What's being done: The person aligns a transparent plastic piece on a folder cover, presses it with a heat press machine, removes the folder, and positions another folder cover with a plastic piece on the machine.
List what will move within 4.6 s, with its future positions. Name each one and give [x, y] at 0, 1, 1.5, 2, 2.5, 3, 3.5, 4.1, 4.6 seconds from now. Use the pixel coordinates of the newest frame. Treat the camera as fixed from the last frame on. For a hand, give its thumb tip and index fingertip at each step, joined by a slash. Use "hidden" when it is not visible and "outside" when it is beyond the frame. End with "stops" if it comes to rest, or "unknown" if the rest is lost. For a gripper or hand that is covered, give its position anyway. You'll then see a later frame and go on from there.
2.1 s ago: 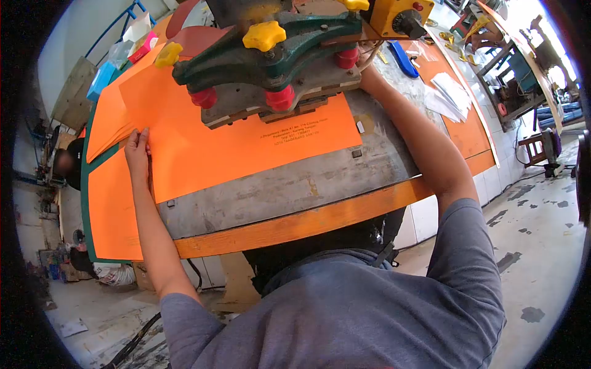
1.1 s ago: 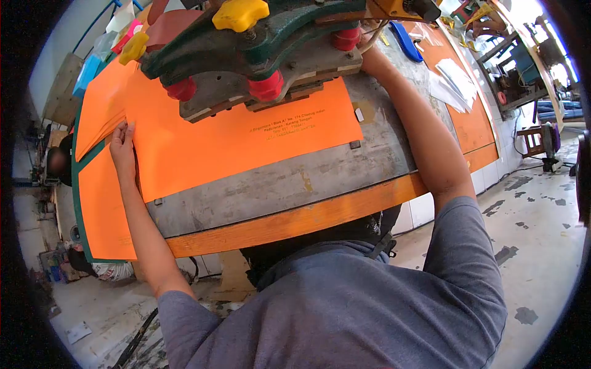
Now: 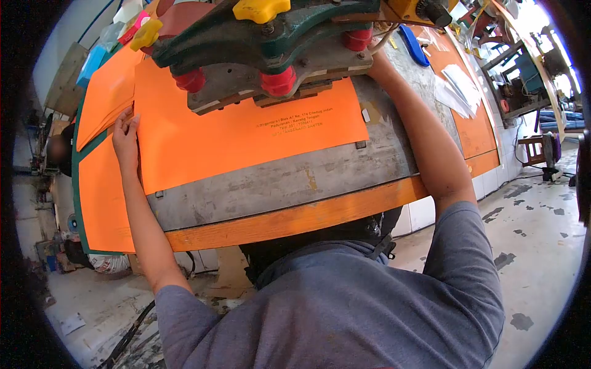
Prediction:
right hand: [333, 59]/[336, 28] [332, 47]/[332, 37] [342, 41]/[342, 33] [344, 42]/[340, 31] [344, 42]/[340, 35] [337, 44]/[340, 36] [351, 53]/[353, 39] [353, 44]/[347, 36] [376, 83]/[375, 83]

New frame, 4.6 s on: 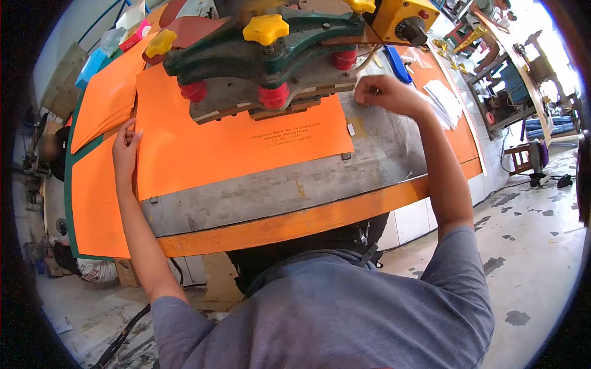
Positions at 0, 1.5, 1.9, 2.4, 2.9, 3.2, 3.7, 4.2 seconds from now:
right hand: [361, 99]/[360, 99] [349, 128]/[353, 121] [350, 125]/[353, 123] [355, 123]/[348, 119] stops

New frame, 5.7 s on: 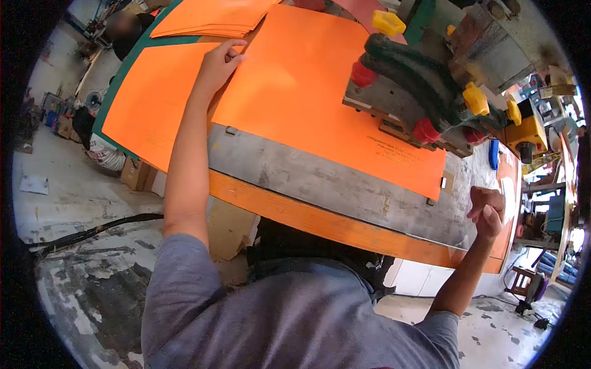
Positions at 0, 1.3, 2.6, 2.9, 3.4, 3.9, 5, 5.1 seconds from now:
transparent plastic piece: hidden hidden [476, 251] [476, 251] [476, 251] [476, 251] [442, 242] [440, 243]
left hand: [245, 57]/[244, 43] [124, 73]/[134, 76] [125, 66]/[130, 76] [128, 59]/[135, 70] [127, 50]/[136, 60] [420, 265]/[442, 254] [414, 272]/[426, 262] [412, 272]/[426, 263]
right hand: [485, 209]/[472, 215] [403, 322]/[403, 314] [538, 288]/[515, 278] [521, 249]/[495, 249] [526, 231]/[503, 232] [530, 242]/[503, 236] [438, 248]/[447, 230] [434, 249]/[444, 233]

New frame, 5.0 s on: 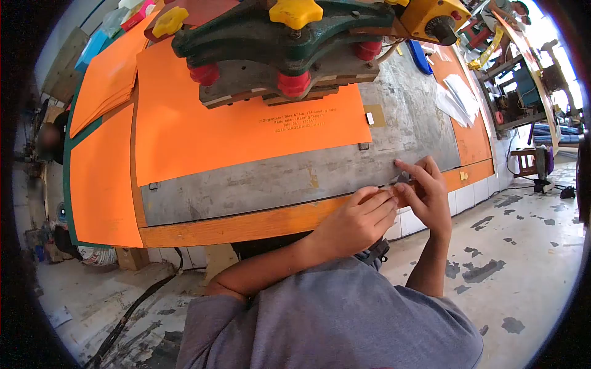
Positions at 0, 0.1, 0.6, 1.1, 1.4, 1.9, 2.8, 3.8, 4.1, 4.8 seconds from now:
transparent plastic piece: [397, 182] [396, 184] [394, 195] [391, 196] [391, 198] [395, 197] [362, 226] [304, 149] [295, 142] [300, 132]
left hand: [384, 226]/[392, 210] [383, 227]/[394, 210] [299, 246]/[306, 236] [248, 210]/[242, 195] [252, 218]/[244, 201] [252, 224]/[242, 204] [275, 291]/[274, 270] [277, 164]/[270, 156] [267, 154]/[253, 152] [269, 152]/[275, 127]
right hand: [400, 188]/[399, 165] [396, 192]/[398, 170] [397, 188]/[407, 184] [389, 195]/[401, 178] [387, 192]/[402, 178] [392, 189]/[407, 185] [354, 211]/[353, 207] [334, 146]/[338, 144] [327, 138]/[344, 136] [326, 127]/[350, 124]

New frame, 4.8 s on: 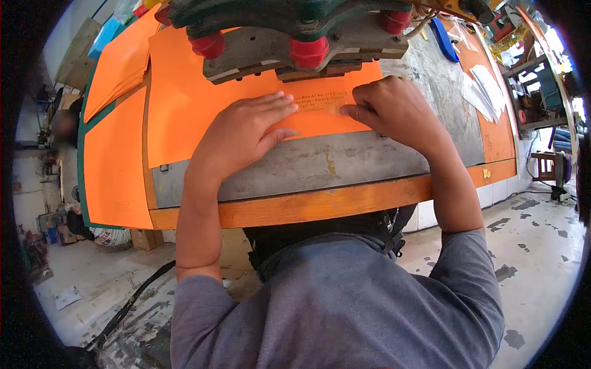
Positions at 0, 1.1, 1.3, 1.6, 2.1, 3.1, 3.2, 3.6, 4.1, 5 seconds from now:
transparent plastic piece: [317, 114] [318, 106] [319, 106] [317, 104] [312, 102] stops
left hand: [284, 135]/[291, 108] [290, 134]/[294, 87] [289, 134]/[295, 88] [288, 134]/[292, 88] [283, 129]/[282, 84] stops
right hand: [346, 110]/[372, 108] [350, 129]/[347, 92] [349, 129]/[347, 90] [347, 129]/[346, 90] [347, 133]/[350, 96] [351, 134]/[352, 97] [350, 133]/[350, 96] [351, 133]/[350, 94] [357, 127]/[353, 87] [350, 130]/[354, 105]

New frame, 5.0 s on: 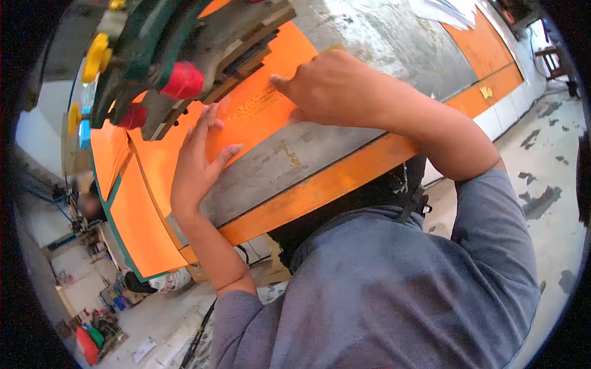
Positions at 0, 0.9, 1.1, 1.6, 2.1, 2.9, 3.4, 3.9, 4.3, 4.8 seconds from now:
right hand: [297, 116]/[291, 88] [300, 122]/[289, 84] [300, 116]/[272, 77] [300, 120]/[279, 77] [300, 121]/[281, 79] [298, 117]/[277, 76] [301, 117]/[278, 77] [299, 120]/[279, 78] [299, 117]/[283, 78] [299, 116]/[294, 85]

